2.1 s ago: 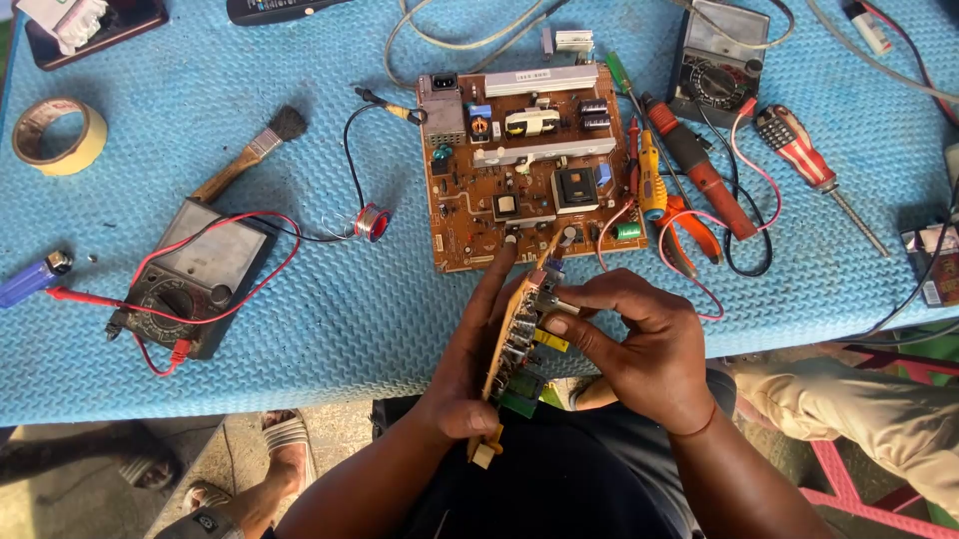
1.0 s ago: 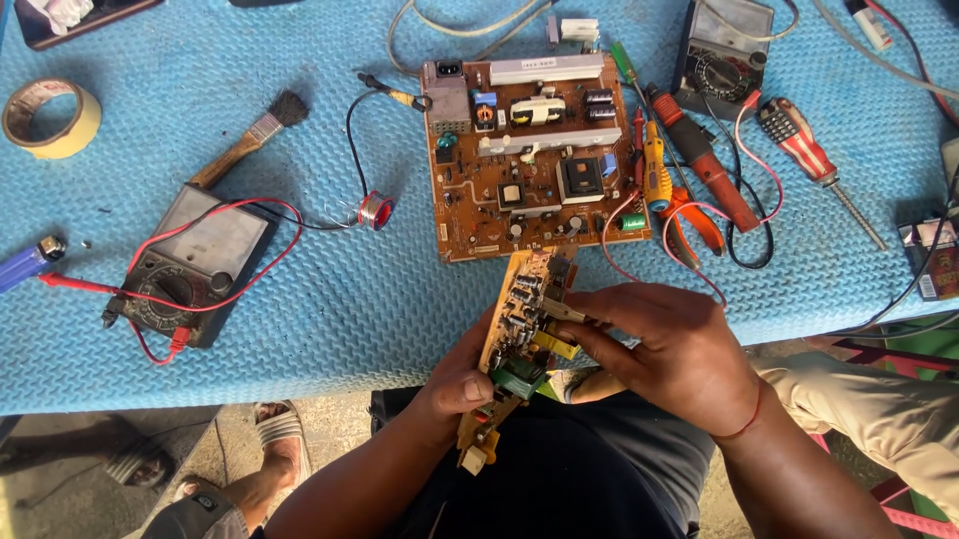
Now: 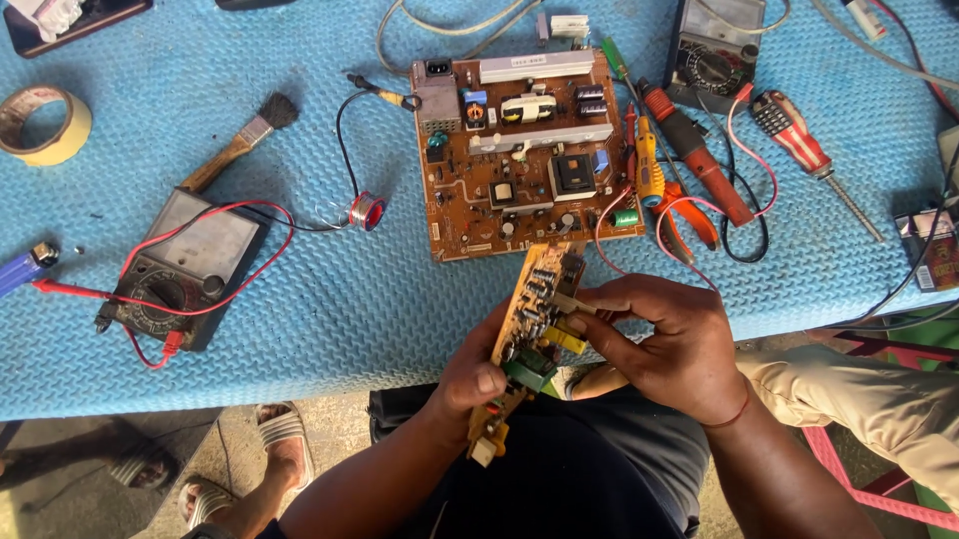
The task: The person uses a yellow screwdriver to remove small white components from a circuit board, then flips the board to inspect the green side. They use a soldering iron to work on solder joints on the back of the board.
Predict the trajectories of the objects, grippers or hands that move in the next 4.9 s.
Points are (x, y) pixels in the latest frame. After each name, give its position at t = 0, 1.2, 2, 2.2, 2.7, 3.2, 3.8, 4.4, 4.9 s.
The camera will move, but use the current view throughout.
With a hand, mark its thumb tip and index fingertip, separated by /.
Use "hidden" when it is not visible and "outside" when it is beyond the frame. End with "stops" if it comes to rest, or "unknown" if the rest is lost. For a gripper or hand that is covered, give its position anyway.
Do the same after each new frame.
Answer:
small yellow circuit board: (524, 347) (521, 389) (512, 377) (522, 376) (499, 317) (447, 317) (439, 269) (468, 239) (450, 170)
small silver-white heatsink: (569, 304) (556, 363) (577, 346) (589, 350) (548, 274) (617, 199) (604, 149) (632, 204) (651, 151)
left hand: (499, 375)/(544, 287) (517, 451)/(552, 408) (483, 423)/(520, 359) (475, 387)/(522, 365) (461, 319)/(494, 321) (412, 321)/(444, 296) (419, 270)/(444, 254) (438, 208)/(455, 210) (469, 122)/(478, 96)
right hand: (576, 320)/(578, 299) (548, 383)/(589, 288) (558, 353)/(578, 286) (594, 317)/(582, 255) (575, 283)/(549, 243) (629, 212)/(629, 182) (619, 163)/(617, 127) (632, 224)/(633, 205) (651, 171)/(660, 147)

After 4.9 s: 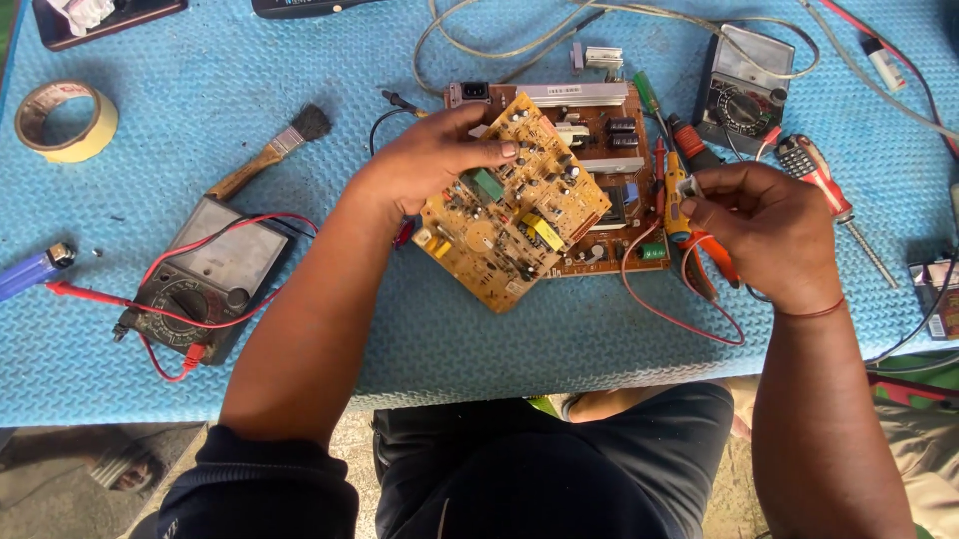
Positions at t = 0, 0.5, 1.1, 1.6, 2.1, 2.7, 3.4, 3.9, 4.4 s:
small yellow circuit board: (512, 204) (522, 189) (564, 171) stops
small silver-white heatsink: (688, 187) (644, 214) (607, 163) (567, 110) (565, 120) (594, 149) (599, 160) (610, 162) (606, 149)
yellow screwdriver: (676, 202) (676, 202) (676, 202) (676, 202) (721, 166) (733, 224) (737, 212) (712, 235) (711, 202)
left hand: (514, 149)/(521, 122) (560, 146)/(576, 108) (631, 184)/(638, 166) (559, 126)/(565, 81) (558, 134)/(569, 91) (587, 154)/(612, 127) (591, 175)/(620, 143) (596, 177)/(636, 145) (596, 158)/(631, 113)
right hand: (686, 207)/(697, 184) (654, 229)/(659, 204) (625, 205)/(641, 189) (735, 222)/(751, 191) (671, 208)/(693, 183) (689, 284)/(697, 263) (683, 277)/(704, 247) (696, 286)/(668, 266) (670, 271)/(662, 238)

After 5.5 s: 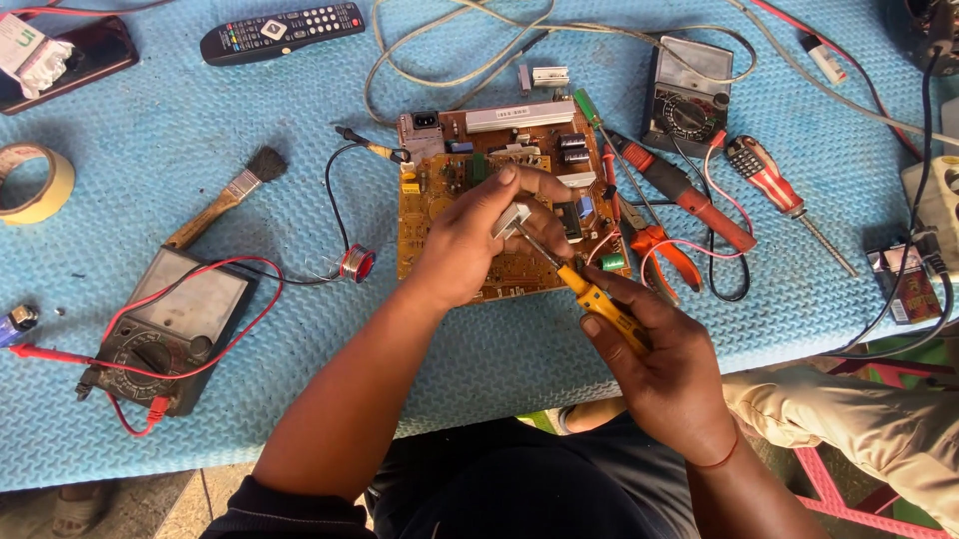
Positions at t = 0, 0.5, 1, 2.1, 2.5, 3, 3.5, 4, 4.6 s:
small silver-white heatsink: (511, 222) hidden hidden hidden hidden hidden hidden (499, 195) (495, 191)
yellow screwdriver: (599, 304) (588, 304) (591, 302) (608, 263) (610, 255) (619, 246) (620, 236) (616, 230) (624, 230)
left hand: (509, 171)/(565, 198) (503, 187)/(547, 223) (544, 204)/(559, 189) (522, 179)/(545, 213) (525, 171)/(542, 201) (505, 164)/(534, 200) (499, 164)/(537, 198) (491, 160)/(536, 188) (488, 154)/(529, 187)
right hand: (590, 324)/(590, 275) (584, 326)/(577, 272) (577, 326)/(574, 266) (611, 274)/(605, 252) (598, 262)/(598, 233) (590, 262)/(605, 201) (604, 247)/(605, 226) (608, 235)/(599, 228) (590, 252)/(605, 180)

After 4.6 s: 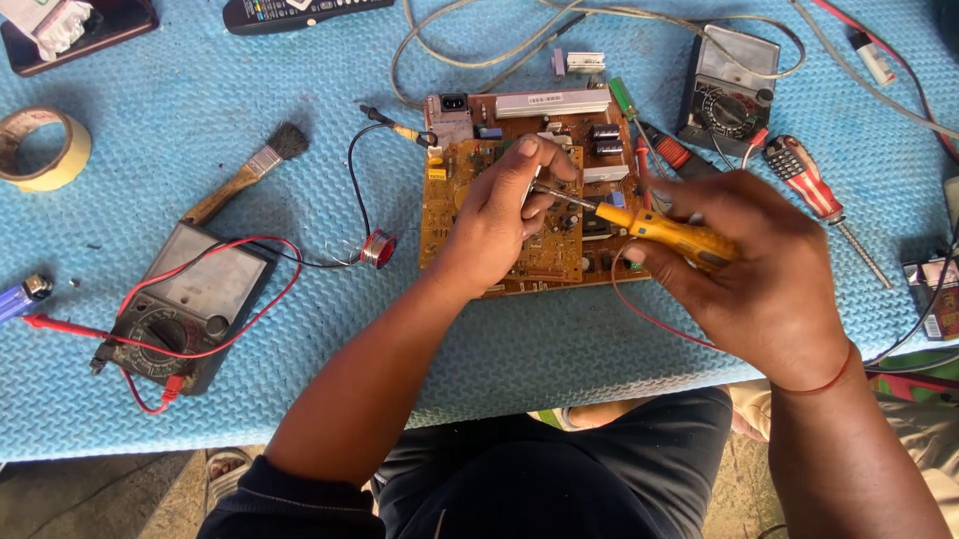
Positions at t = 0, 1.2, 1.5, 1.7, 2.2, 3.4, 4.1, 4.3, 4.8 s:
small silver-white heatsink: (532, 184) (526, 187) (527, 193) (529, 189) (528, 176) (524, 188) (534, 210) stops
yellow screwdriver: (662, 232) (665, 235) (666, 237) (672, 237) (678, 215) (644, 218) (659, 226) (657, 216) (661, 215)
left hand: (528, 145)/(567, 182) (526, 146)/(564, 180) (531, 161)/(564, 172) (538, 153)/(551, 168) (527, 148)/(571, 135) (564, 179)/(572, 182) (593, 229)/(595, 210) (596, 231)/(594, 210) (591, 236)/(590, 217)
right hand: (629, 254)/(652, 179) (648, 248)/(653, 211) (648, 254)/(651, 215) (653, 256)/(660, 212) (665, 246)/(676, 191) (592, 255)/(606, 208) (610, 226)/(622, 207) (614, 224)/(617, 217) (611, 234)/(621, 221)

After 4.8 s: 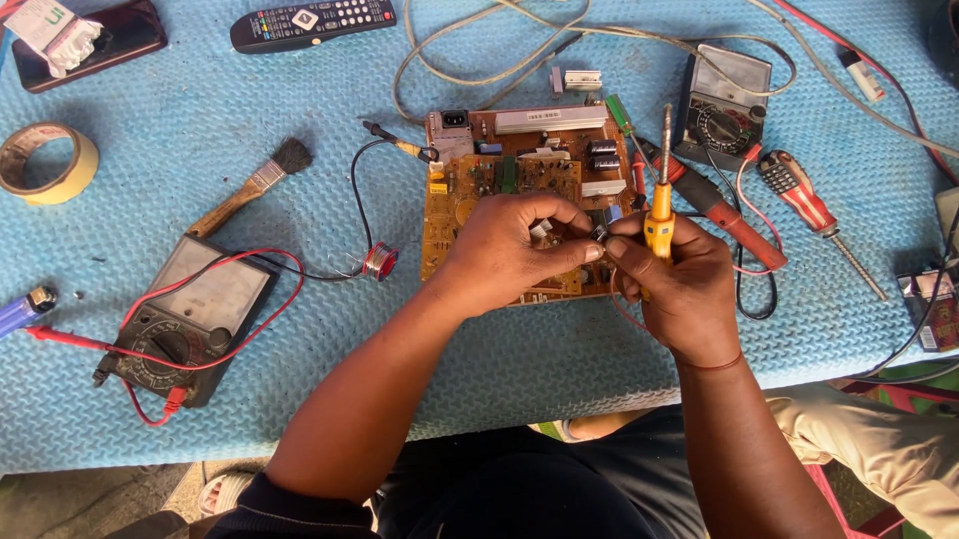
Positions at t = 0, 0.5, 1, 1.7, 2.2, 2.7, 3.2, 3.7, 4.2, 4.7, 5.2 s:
small silver-white heatsink: (541, 229) (535, 226) (499, 177) (499, 175) (500, 179) (504, 190) (570, 80) (550, 77) (530, 87) stops
yellow screwdriver: (659, 229) (658, 220) (686, 83) (601, 115) (611, 117) (544, 153) (625, 30) (578, 18) (593, 127) (651, 217) (659, 233)
small black transistor: (599, 234) (590, 223) (541, 157) (552, 157) (553, 158) (532, 152) (513, 147) (490, 134) (535, 156) (592, 221) (599, 234)
left hand: (591, 249)/(591, 231) (580, 233)/(591, 211) (533, 172)/(539, 144) (544, 171)/(535, 131) (545, 173)/(527, 118) (541, 192)/(515, 97) (502, 161)/(511, 138) (487, 152)/(487, 126) (535, 174)/(516, 122) (583, 237)/(582, 198) (585, 244)/(597, 213)
right hand: (610, 247)/(621, 234) (612, 236)/(619, 224) (673, 105)/(684, 95) (568, 151)/(565, 134) (561, 162)/(588, 132) (508, 190)/(521, 155) (580, 77)/(599, 49) (555, 53)/(563, 40) (550, 162)/(560, 137) (602, 233)/(621, 214) (611, 246)/(633, 227)

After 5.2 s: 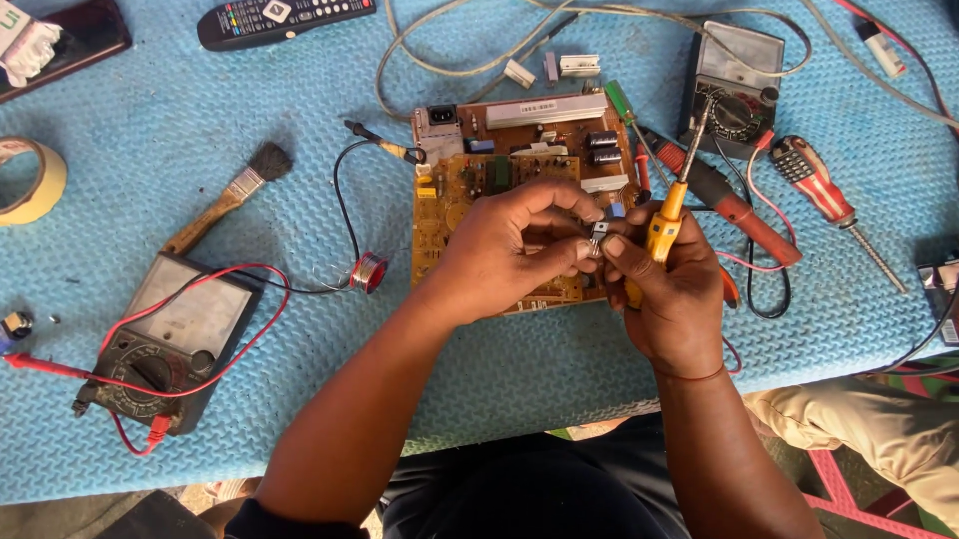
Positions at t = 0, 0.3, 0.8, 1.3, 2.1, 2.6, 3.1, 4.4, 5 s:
yellow screwdriver: (662, 231) (662, 251) (673, 263) (670, 267) (677, 273) (676, 276) (718, 254) (646, 12) (573, 11)
small black transistor: (598, 235) (599, 244) (610, 261) (605, 260) (602, 261) (604, 262) (645, 247) (633, 86) hidden
silver-white finned heatsink: (580, 64) (580, 64) (580, 64) (580, 64) (580, 64) (580, 64) (580, 64) (580, 64) (531, 38)
left hand: (582, 249)/(595, 215) (587, 255)/(597, 225) (607, 267)/(627, 231) (599, 267)/(615, 233) (595, 264)/(614, 232) (597, 266)/(614, 235) (591, 256)/(608, 201) (470, 151)/(460, 151) (484, 138)/(470, 96)
right hand: (611, 246)/(634, 224) (604, 264)/(636, 236) (622, 277)/(642, 253) (614, 283)/(640, 253) (608, 284)/(647, 259) (613, 286)/(649, 261) (652, 266)/(690, 242) (630, 47)/(653, 11) (535, 52)/(557, 26)

